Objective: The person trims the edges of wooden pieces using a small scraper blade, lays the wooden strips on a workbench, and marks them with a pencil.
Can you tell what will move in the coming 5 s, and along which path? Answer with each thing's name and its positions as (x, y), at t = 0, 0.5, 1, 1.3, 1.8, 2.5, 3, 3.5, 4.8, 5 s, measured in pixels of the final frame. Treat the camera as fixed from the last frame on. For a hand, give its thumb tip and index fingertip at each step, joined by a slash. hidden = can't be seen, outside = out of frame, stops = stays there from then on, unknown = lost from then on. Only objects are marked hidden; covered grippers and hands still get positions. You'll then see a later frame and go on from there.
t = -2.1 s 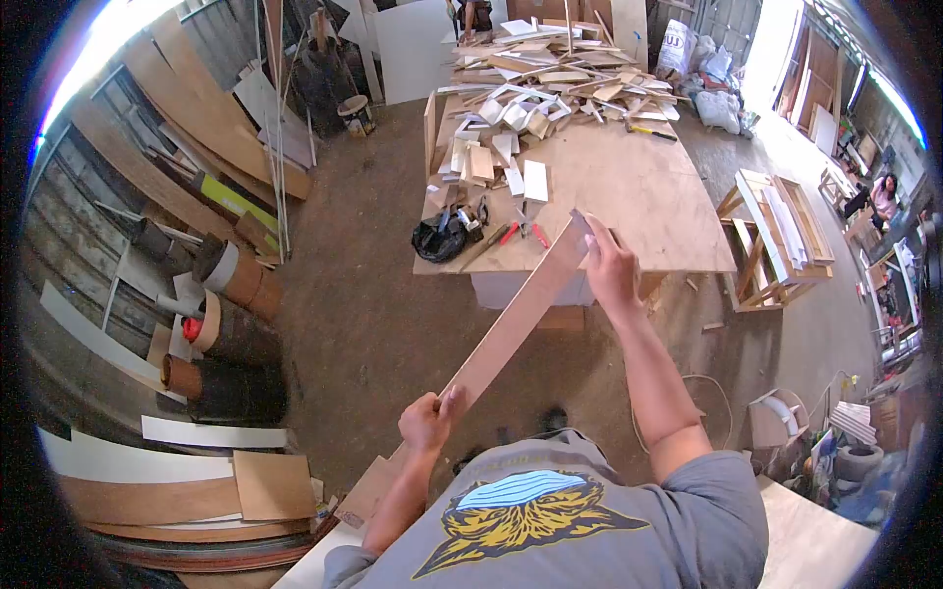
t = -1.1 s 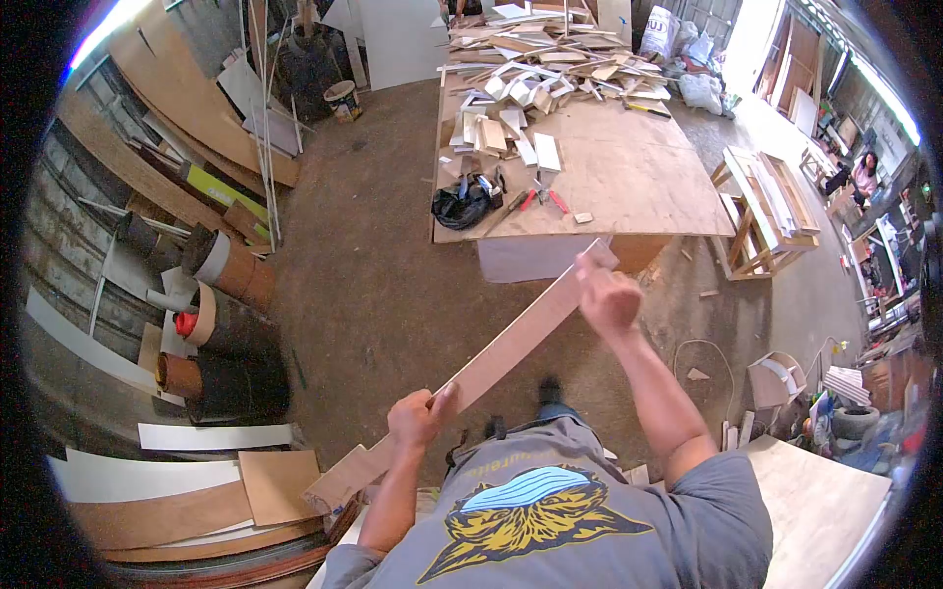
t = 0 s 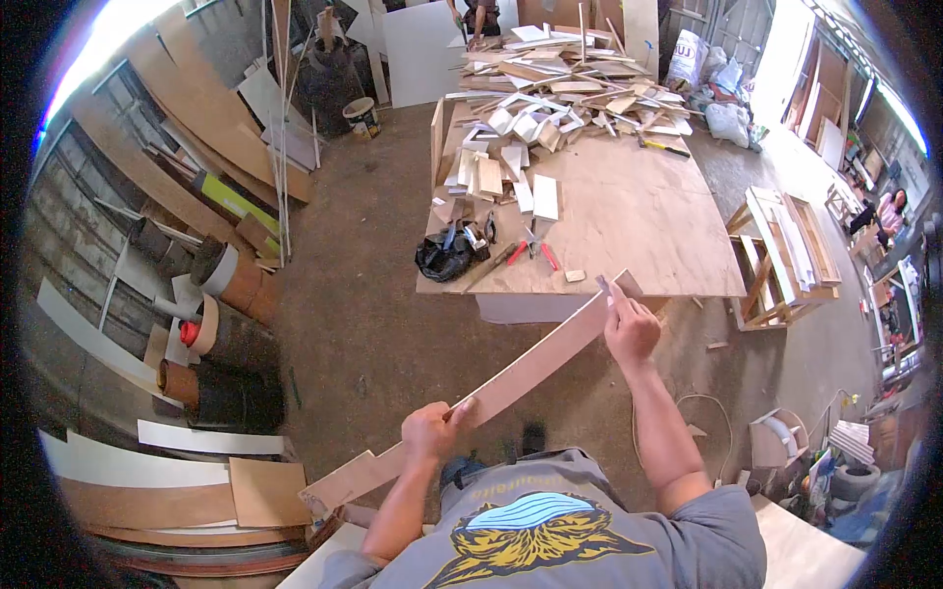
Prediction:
long notched plywood strip: (486, 401) (457, 384) (415, 379) (416, 378) (422, 373) (436, 365) (440, 364) (434, 374) (420, 382) (418, 383)
small metal scraper blade: (606, 289) (537, 309) (477, 315) (479, 317) (521, 292) (486, 320) (495, 319) (526, 309) (461, 343) (498, 318)
left hand: (469, 406)/(444, 423) (435, 392)/(413, 412) (393, 385)/(372, 401) (390, 385)/(369, 401) (396, 379)/(373, 393) (406, 370)/(384, 386) (416, 369)/(394, 385) (421, 373)/(400, 389) (414, 375)/(398, 391) (411, 377)/(393, 392)
right hand: (605, 307)/(601, 291) (544, 318)/(540, 302) (491, 325)/(482, 310) (496, 322)/(487, 304) (524, 310)/(518, 294) (493, 331)/(488, 314) (499, 334)/(494, 316) (526, 323)/(526, 305) (470, 347)/(469, 335) (495, 332)/(494, 318)

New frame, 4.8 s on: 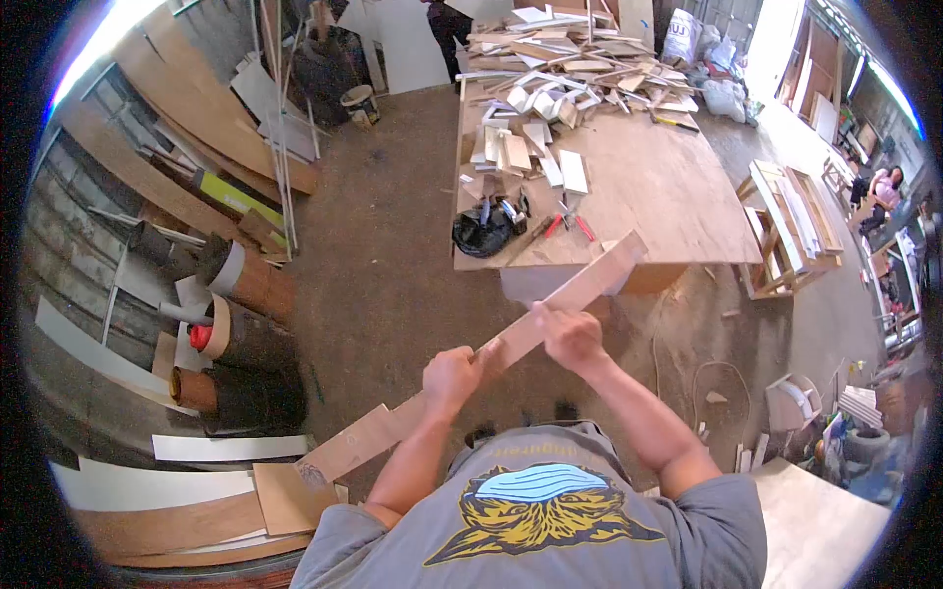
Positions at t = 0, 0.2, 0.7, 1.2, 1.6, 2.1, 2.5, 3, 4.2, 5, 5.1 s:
long notched plywood strip: (495, 355) (494, 355) (494, 355) (497, 357) (519, 352) (531, 348) (536, 336) (523, 336) (558, 310) (538, 323) (529, 335)
small metal scraper blade: (539, 309) (573, 282) (562, 294) (598, 273) (634, 266) (618, 294) (565, 303) (584, 282) (585, 243) (564, 295) (599, 283)
left hand: (492, 347)/(469, 368) (489, 350)/(465, 369) (486, 351)/(464, 367) (489, 352)/(464, 368) (502, 353)/(469, 371) (523, 346)/(487, 364) (526, 332)/(496, 352) (522, 329)/(493, 350) (504, 343)/(482, 350) (503, 338)/(478, 350) (500, 342)/(475, 356)
right hand: (549, 313)/(547, 301) (571, 297)/(568, 282) (568, 306)/(562, 291) (602, 275)/(598, 261) (641, 278)/(639, 265) (622, 304)/(619, 292) (585, 317)/(580, 302) (586, 296)/(586, 278) (597, 252)/(595, 242) (574, 314)/(571, 291) (594, 305)/(592, 283)

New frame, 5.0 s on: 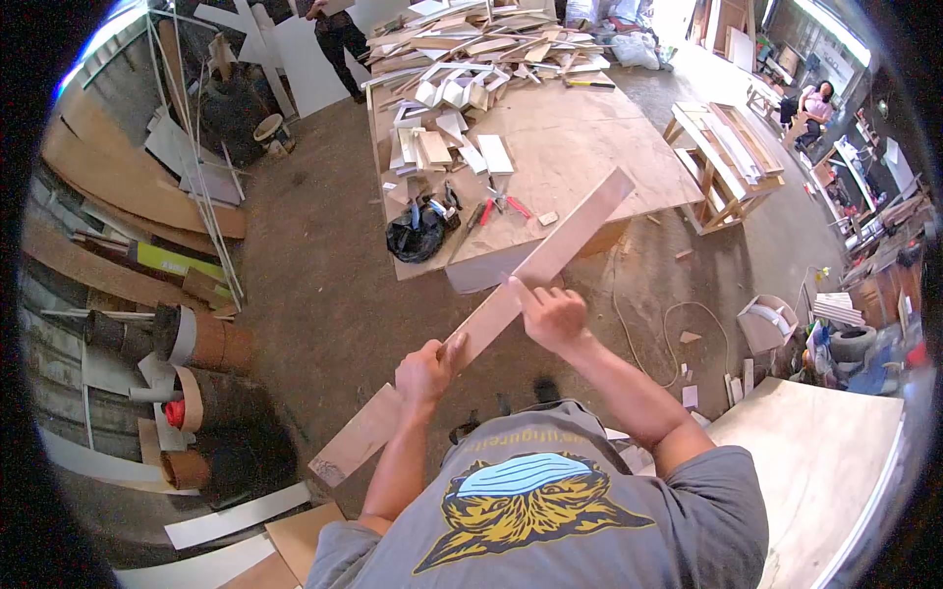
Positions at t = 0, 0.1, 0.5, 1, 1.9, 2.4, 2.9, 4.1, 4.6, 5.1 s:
long notched plywood strip: (492, 317) (486, 331) (488, 353) (518, 391) (535, 453) (455, 455) (373, 450) (359, 415) (347, 428) (355, 434)
small metal scraper blade: (511, 283) (544, 262) (518, 316) (579, 345) (580, 408) (454, 441) (354, 416) (370, 373) (350, 399) (356, 407)
left hand: (461, 342)/(440, 358) (459, 347)/(438, 366) (466, 362)/(442, 376) (498, 396)/(471, 406) (528, 459)/(499, 468) (437, 466)/(424, 469) (361, 457)/(351, 457) (324, 438)/(318, 453) (320, 443)/(315, 455) (327, 446)/(321, 457)
right hand: (526, 299)/(517, 277) (544, 286)/(537, 264) (527, 341)/(518, 317) (575, 367)/(574, 342) (575, 431)/(569, 414) (471, 454)/(463, 437) (367, 423)/(364, 414) (380, 392)/(371, 376) (366, 404)/(357, 390) (371, 411)/(364, 399)

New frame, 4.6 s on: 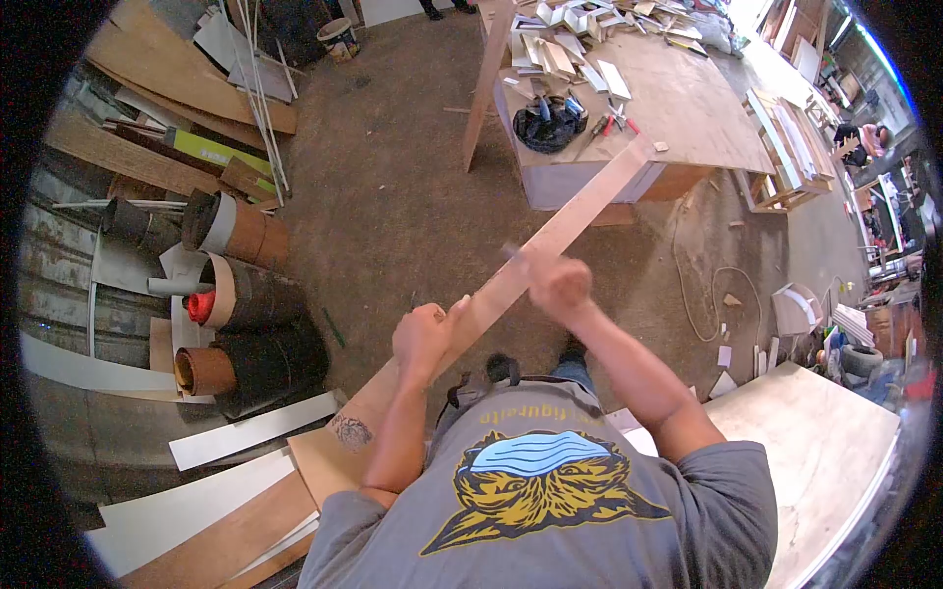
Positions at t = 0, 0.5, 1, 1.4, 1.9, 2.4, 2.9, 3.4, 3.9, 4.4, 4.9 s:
long notched plywood strip: (504, 289) (514, 295) (525, 276) (522, 269) (522, 275) (524, 281) (527, 283) (525, 277) stops
small metal scraper blade: (516, 253) (526, 262) (553, 248) (538, 245) (535, 239) (540, 242) (529, 251) (497, 281) (494, 291) (485, 298) (503, 276)
left hand: (468, 304)/(443, 326) (479, 308)/(452, 329) (487, 296)/(461, 319) (492, 292)/(462, 311) (483, 305)/(456, 323) (490, 302)/(466, 323) (474, 293)/(463, 319) (475, 284)/(465, 309) stops
right hand: (536, 260)/(529, 243) (547, 266)/(538, 253) (556, 263)/(553, 245) (546, 259)/(541, 244) (543, 260)/(541, 240) (536, 272)/(529, 253) (537, 272)/(528, 256) (515, 292)/(513, 278) (517, 301)/(508, 283) (529, 302)/(519, 288) (537, 281)/(521, 266)

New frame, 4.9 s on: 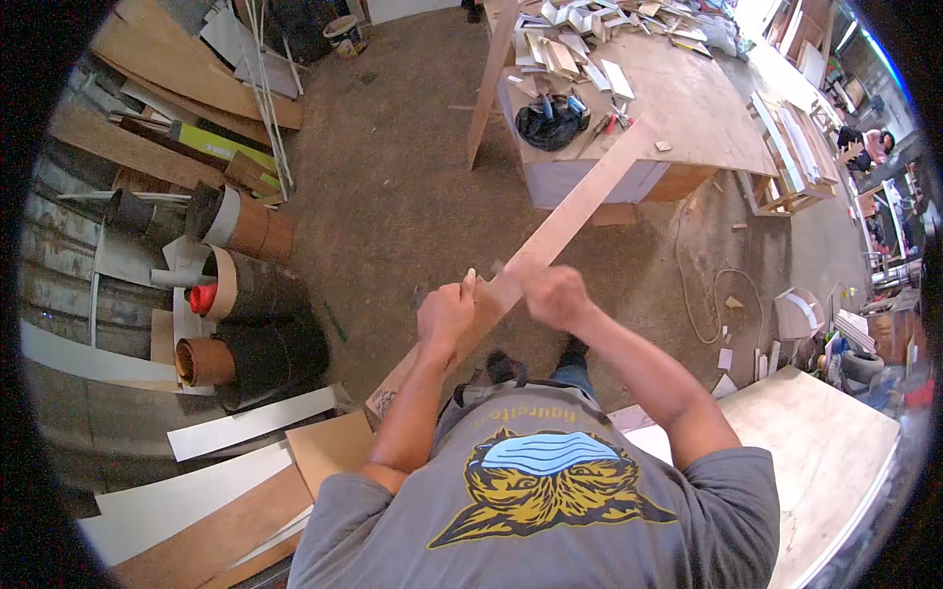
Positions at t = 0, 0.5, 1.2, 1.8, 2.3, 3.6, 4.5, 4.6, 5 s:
long notched plywood strip: (526, 267) (529, 271) (532, 269) (540, 267) (549, 249) (561, 227) (577, 204) (586, 206) (602, 220)
small metal scraper blade: (501, 269) (524, 252) (525, 249) (559, 228) (535, 236) (627, 190) (566, 205) (618, 169) (607, 194)
left hand: (472, 274)/(463, 299) (477, 277)/(464, 301) (477, 277)/(462, 300) (471, 286)/(460, 302) (480, 273)/(466, 293) (510, 254)/(494, 269) (515, 234)/(500, 249) (522, 228)/(506, 247) (549, 223)/(529, 244)
right hand: (535, 275)/(519, 260) (539, 268)/(524, 250) (540, 265)/(530, 252) (572, 242)/(565, 228) (565, 236)/(552, 224) (633, 203)/(636, 177) (594, 221)/(582, 196) (613, 199)/(605, 171) (617, 219)/(605, 195)

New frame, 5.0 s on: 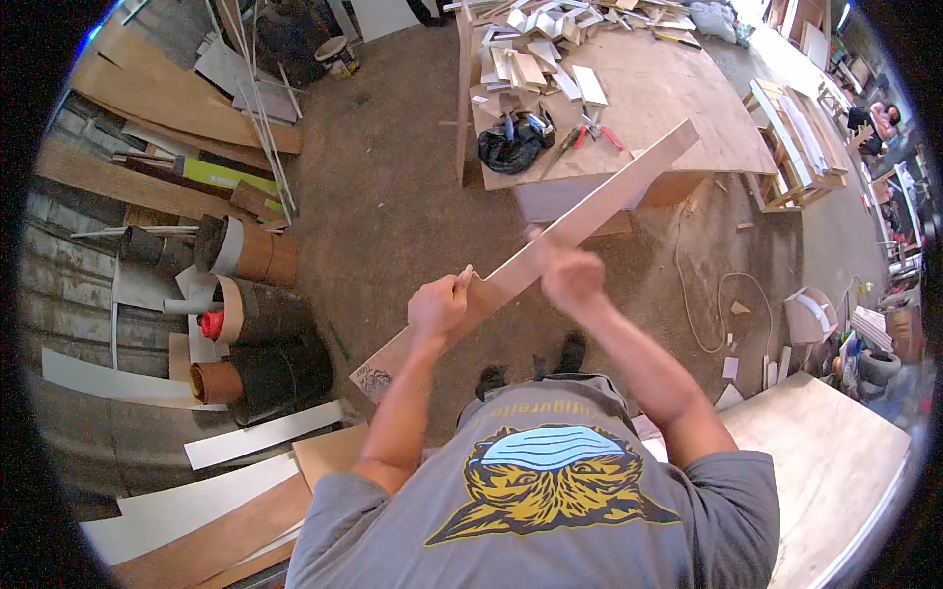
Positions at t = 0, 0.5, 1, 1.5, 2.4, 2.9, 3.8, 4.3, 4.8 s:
long notched plywood strip: (530, 262) (536, 255) (529, 241) (534, 248) (533, 276) (536, 281) (534, 274) (543, 258) (556, 272)
small metal scraper blade: (533, 234) (493, 267) (483, 256) (483, 253) (607, 210) (659, 193) (543, 268) (623, 217) hidden
left hand: (468, 273)/(456, 292) (472, 268)/(463, 289) (470, 260)/(465, 281) (473, 265)/(466, 285) (460, 286)/(449, 304) (447, 294)/(437, 312) (448, 292)/(440, 309) (469, 316)/(450, 319) (479, 352)/(476, 319)
right hand: (545, 260)/(530, 236) (508, 289)/(495, 264) (492, 280)/(489, 253) (491, 272)/(487, 250) (609, 224)/(604, 204) (652, 205)/(652, 184) (572, 278)/(557, 256) (617, 229)/(612, 223) (614, 225)/(606, 227)

